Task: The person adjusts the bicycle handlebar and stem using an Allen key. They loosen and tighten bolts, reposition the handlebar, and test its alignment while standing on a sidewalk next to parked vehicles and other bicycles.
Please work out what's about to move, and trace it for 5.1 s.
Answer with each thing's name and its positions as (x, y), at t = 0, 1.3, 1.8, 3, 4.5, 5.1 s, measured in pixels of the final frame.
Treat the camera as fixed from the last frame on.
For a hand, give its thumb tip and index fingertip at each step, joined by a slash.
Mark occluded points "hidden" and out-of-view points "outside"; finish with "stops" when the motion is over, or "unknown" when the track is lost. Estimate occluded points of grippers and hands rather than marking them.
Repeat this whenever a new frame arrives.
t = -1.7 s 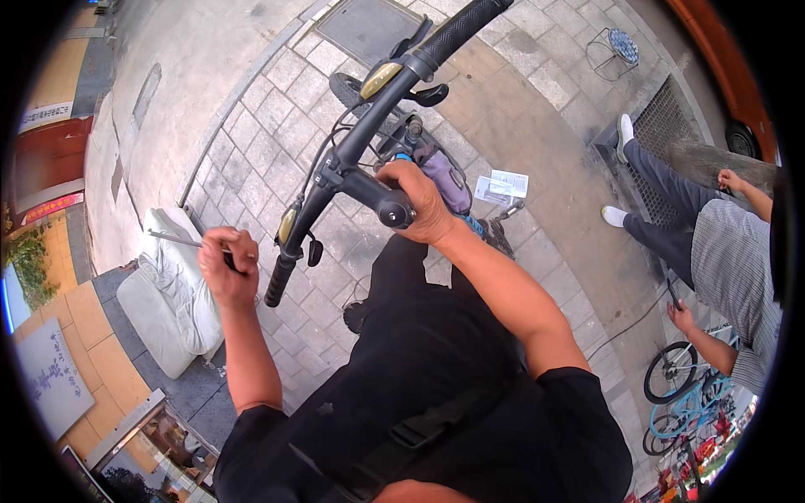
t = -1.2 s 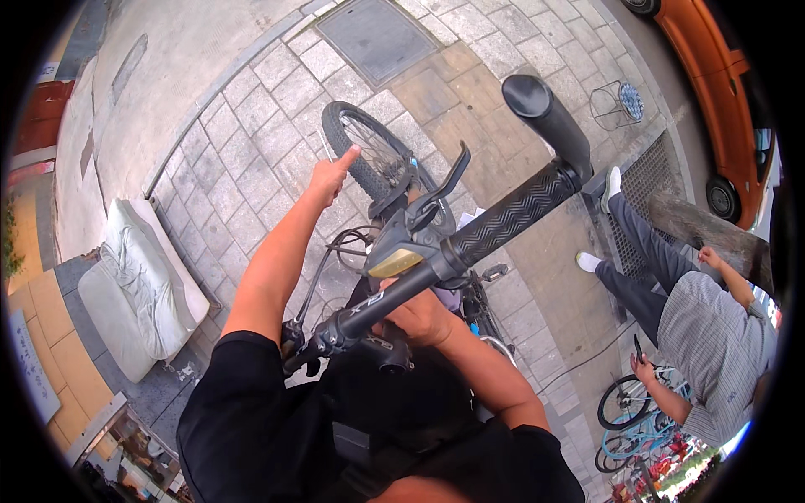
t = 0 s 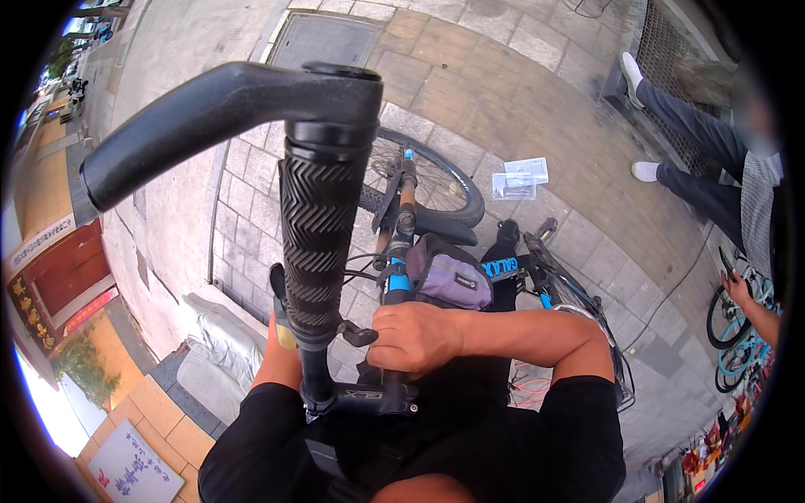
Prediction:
black and blue bicycle: (484, 308) (485, 314) (489, 313) (501, 301) (490, 300) (441, 331)
long silver Allen key: hidden hidden (274, 367) (321, 392) (303, 380) (301, 359)
left hand: (340, 176)/(338, 197) (349, 183)/(348, 204) (291, 358)/(304, 349) (333, 384)/(307, 378) (332, 384)/(309, 367) (321, 389)/(308, 369)
right hand: (399, 367)/(389, 356) (419, 334)/(389, 311) (439, 319)/(399, 311) (461, 262)/(430, 252) (421, 283)/(413, 244) (423, 320)/(438, 309)

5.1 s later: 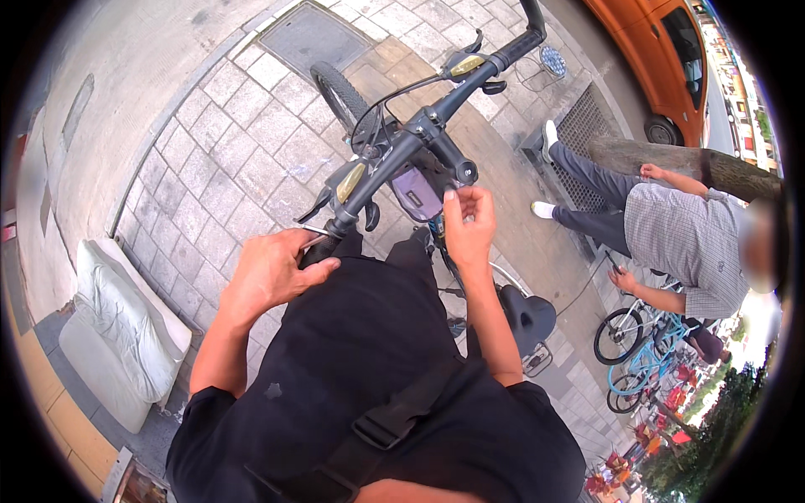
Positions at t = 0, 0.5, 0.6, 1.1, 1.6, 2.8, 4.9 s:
black and blue bicycle: (440, 226) (461, 219) (452, 208) (481, 209) (480, 206) (446, 196) (409, 225)
long silver Allen key: (314, 230) (331, 236) (523, 205) (438, 169) (425, 160) (416, 179) (487, 305)
left hand: (334, 265)/(311, 251) (324, 258)/(305, 239) (325, 264)/(303, 246) (314, 248)/(295, 250) (304, 243)/(289, 249) (262, 97)/(268, 117) (306, 213)/(284, 189)
right hand: (444, 198)/(454, 191) (365, 249)/(354, 230) (525, 217)/(501, 190) (451, 161)/(438, 170) (437, 157)/(424, 168) (426, 174)/(417, 184) (483, 316)/(493, 290)

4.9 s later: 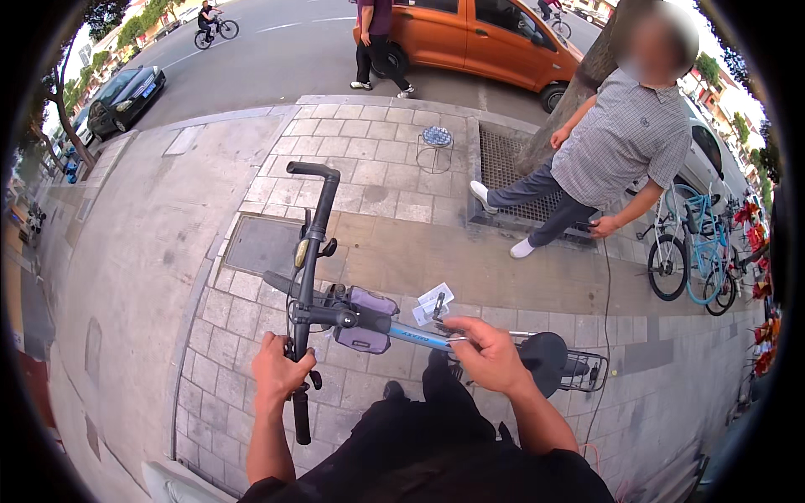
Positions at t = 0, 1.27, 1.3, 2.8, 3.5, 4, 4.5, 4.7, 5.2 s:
black and blue bicycle: (409, 334) (451, 346) stops
long silver Allen key: (453, 338) (544, 432) (547, 434) hidden (519, 451) (512, 454) hidden hidden hidden
small black ring clamp: hidden hidden hidden hidden (518, 448) (512, 436) (502, 408) (506, 411) hidden
left hand: (313, 354)/(293, 347) (545, 410)/(548, 406) (547, 414)/(550, 409) outside (527, 450)/(517, 450) (515, 433)/(514, 433) (503, 406)/(504, 411) (509, 408)/(510, 412) (522, 447)/(520, 442)
right hand: (457, 348)/(450, 326) (548, 436)/(552, 430) (553, 437)/(556, 432) (516, 471)/(513, 468) (517, 452)/(511, 453) (514, 451)/(510, 451) (503, 461)/(509, 457) (507, 462)/(509, 459) (517, 458)/(519, 456)

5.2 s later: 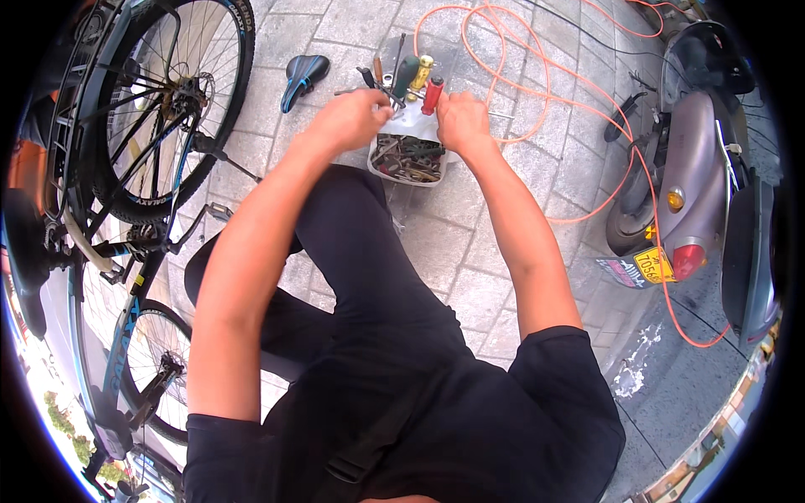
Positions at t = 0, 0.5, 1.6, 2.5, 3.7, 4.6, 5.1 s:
white plastic jug tool caddy: (410, 128) (418, 113) (420, 126) (418, 130) (419, 128) (423, 127) (417, 143)
left hand: (385, 107)/(376, 107) (390, 100)/(381, 96) (383, 116)/(369, 112) (384, 118)/(370, 113) (383, 117)/(368, 115) (384, 117)/(368, 116) (369, 147)/(360, 143)
right hand: (447, 112)/(445, 105) (446, 134)/(451, 129) (412, 177)/(408, 176) (413, 174)/(401, 172) (403, 149)/(402, 142) (409, 171)/(413, 171) (397, 194)/(398, 189)

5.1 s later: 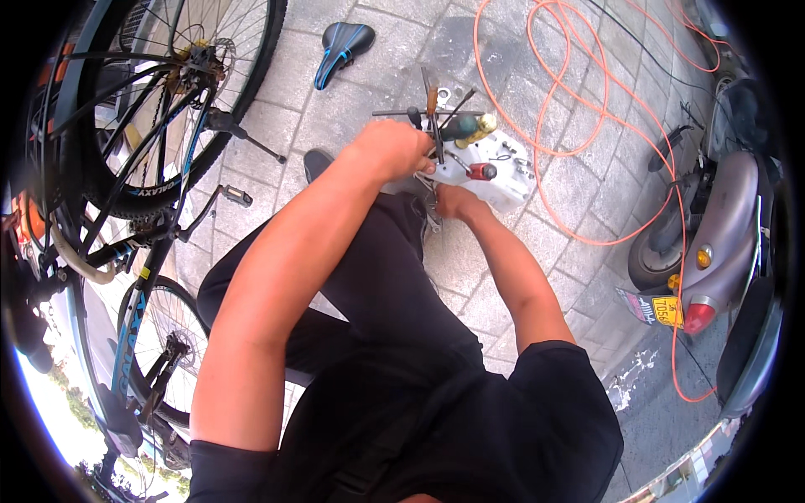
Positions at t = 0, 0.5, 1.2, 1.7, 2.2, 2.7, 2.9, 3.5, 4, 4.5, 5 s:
small silver Allen key: hidden hidden hidden (370, 194) (313, 187) (379, 185) (401, 184) (452, 185) (367, 222) (191, 309) (124, 442)
left hand: (431, 167)/(418, 157) (344, 131)/(342, 139) (334, 211)/(336, 201) (347, 188)/(347, 170) (303, 192)/(297, 165) (302, 218)/(315, 205) (274, 272)/(274, 255) (229, 397)/(219, 381) (235, 431)/(223, 418) (172, 390)/(168, 377) (178, 393)/(183, 381)
right hand: (439, 206)/(440, 198) (423, 207)/(432, 211) (405, 175)/(419, 171) (374, 189)/(374, 191) (307, 187)/(311, 191) (370, 179)/(375, 182) (445, 192)/(448, 192) (448, 185)/(449, 179) (482, 232)/(483, 235) (175, 304)/(199, 306) (114, 442)/(131, 441)

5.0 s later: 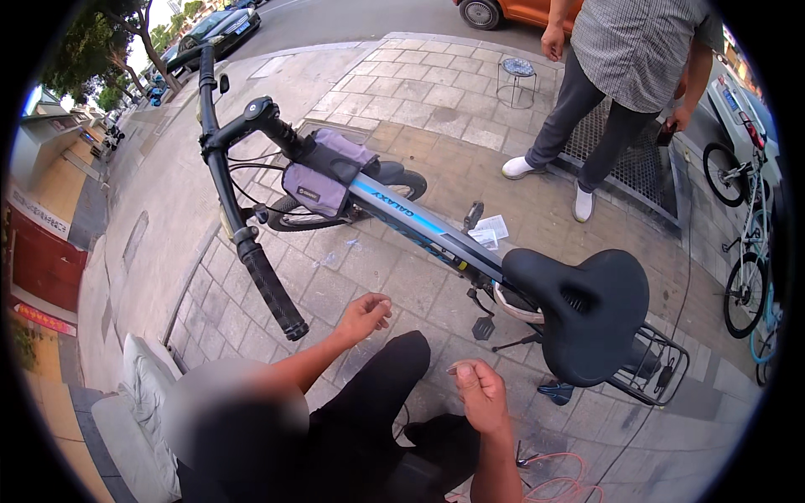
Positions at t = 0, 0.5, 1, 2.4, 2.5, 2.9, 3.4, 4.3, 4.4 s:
black and blue bicycle: (392, 209) (392, 209) (392, 209) (448, 244) (452, 246) (469, 245) (485, 247) (463, 259) (463, 259)
small silver Allen key: (453, 370) (338, 202) (317, 116) (295, 117) (298, 119) (296, 117) hidden hidden hidden
left hand: (385, 305)/(387, 302) (241, 262)/(256, 267) (191, 189)/(210, 194) (280, 204)/(290, 211) (282, 205)/(292, 212) (295, 197)/(302, 209) (313, 186)/(315, 204) (314, 183)/(310, 207) (314, 183)/(310, 208)
right hand: (462, 368)/(450, 374) (343, 195)/(338, 225) (316, 110)/(320, 133) (296, 103)/(303, 121) (299, 105)/(306, 123) (292, 107)/(308, 119) (270, 123)/(324, 109) (258, 131)/(315, 126) (257, 130)/(314, 124)

